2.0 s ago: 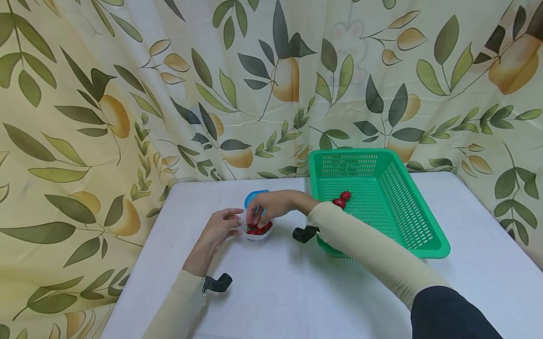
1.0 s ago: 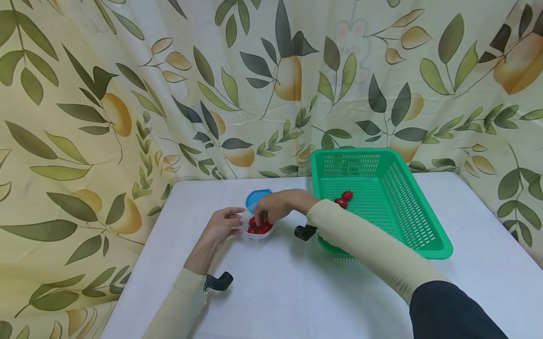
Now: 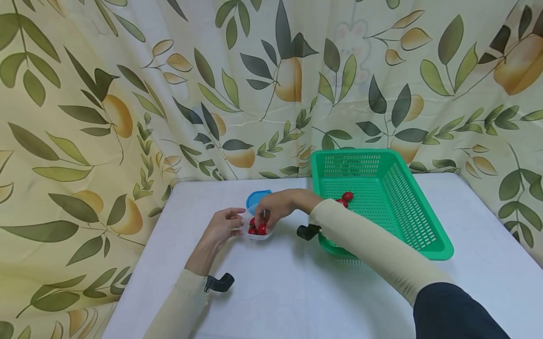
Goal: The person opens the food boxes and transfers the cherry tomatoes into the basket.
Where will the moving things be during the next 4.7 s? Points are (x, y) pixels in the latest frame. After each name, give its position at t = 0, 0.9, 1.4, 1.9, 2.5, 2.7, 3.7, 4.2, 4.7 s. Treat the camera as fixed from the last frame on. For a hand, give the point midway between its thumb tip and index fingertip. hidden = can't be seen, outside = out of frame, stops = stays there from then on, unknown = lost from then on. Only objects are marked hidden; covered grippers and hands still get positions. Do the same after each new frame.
red cherry tomato: (262, 229) (269, 217) (285, 210) (300, 204) (320, 202) (327, 201) (354, 204) (362, 246) (362, 246)
right hand: (272, 230) (279, 218) (295, 212) (308, 206) (328, 204) (337, 203) (363, 206) (353, 202) (313, 200)

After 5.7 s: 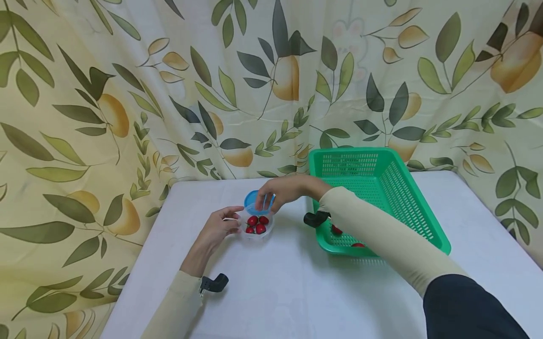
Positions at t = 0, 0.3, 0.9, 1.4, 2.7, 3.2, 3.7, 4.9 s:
red cherry tomato: (252, 220) (252, 220) (252, 220) (255, 224) (255, 222) (259, 219) (266, 213) (299, 202)
right hand: (273, 212) (268, 215) (263, 225) (265, 226) (263, 225) (267, 220) (274, 214) (308, 202)

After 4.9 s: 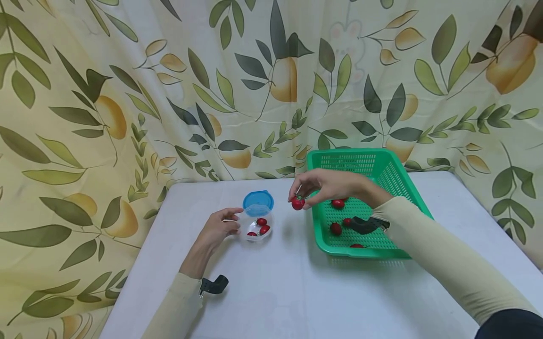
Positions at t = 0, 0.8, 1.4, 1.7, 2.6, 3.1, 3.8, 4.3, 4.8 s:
red cherry tomato: (298, 203) (334, 195) (351, 190) (328, 205) stops
right hand: (307, 203) (344, 195) (361, 190) (359, 190) (317, 197) (290, 202) (268, 216) (262, 227) (261, 235)

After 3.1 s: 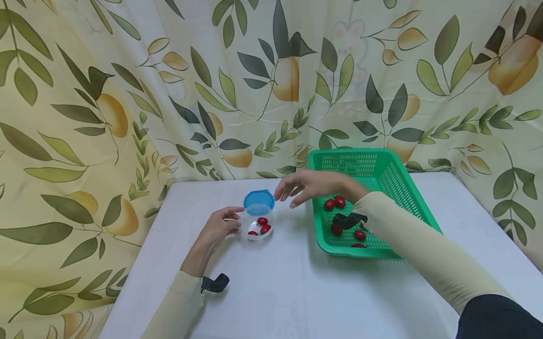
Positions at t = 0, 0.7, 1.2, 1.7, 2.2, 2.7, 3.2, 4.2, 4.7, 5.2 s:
red cherry tomato: (253, 234) (253, 234) (253, 234) (253, 234) (253, 231) (252, 230) (254, 227) (272, 214) (288, 205) (304, 199)
right hand: (292, 202) (269, 215) (263, 226) (262, 234) (262, 235) (261, 233) (262, 230) (281, 216) (296, 208) (312, 202)

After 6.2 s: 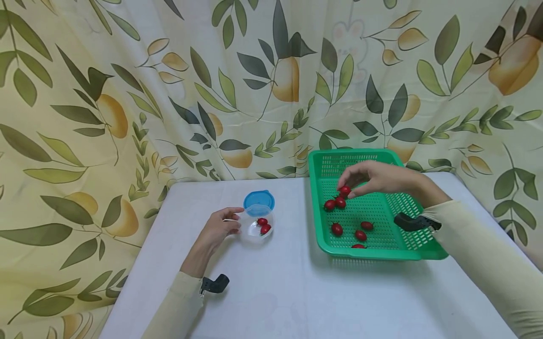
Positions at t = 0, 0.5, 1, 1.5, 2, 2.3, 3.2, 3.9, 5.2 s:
red cherry tomato: (344, 190) (356, 196) (345, 239) stops
red cherry tomato: (266, 229) (266, 229) (266, 229) (266, 229) (266, 229) (266, 229) (266, 229) (266, 229) (255, 231)
right hand: (354, 193) (365, 191) (359, 190) (336, 190) (306, 197) (287, 204) (266, 222) (262, 232) (262, 235)

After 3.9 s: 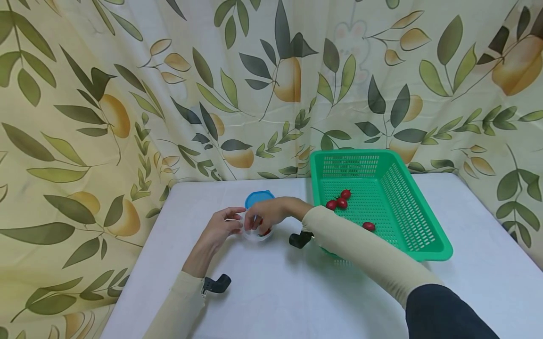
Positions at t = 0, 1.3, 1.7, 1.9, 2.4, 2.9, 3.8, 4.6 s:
red cherry tomato: (265, 232) (256, 231) (258, 229) (258, 227) (259, 224) (265, 222) (290, 212) (320, 203)
right hand: (264, 232) (263, 235) (264, 232) (265, 230) (266, 227) (272, 225) (296, 214) (327, 205)

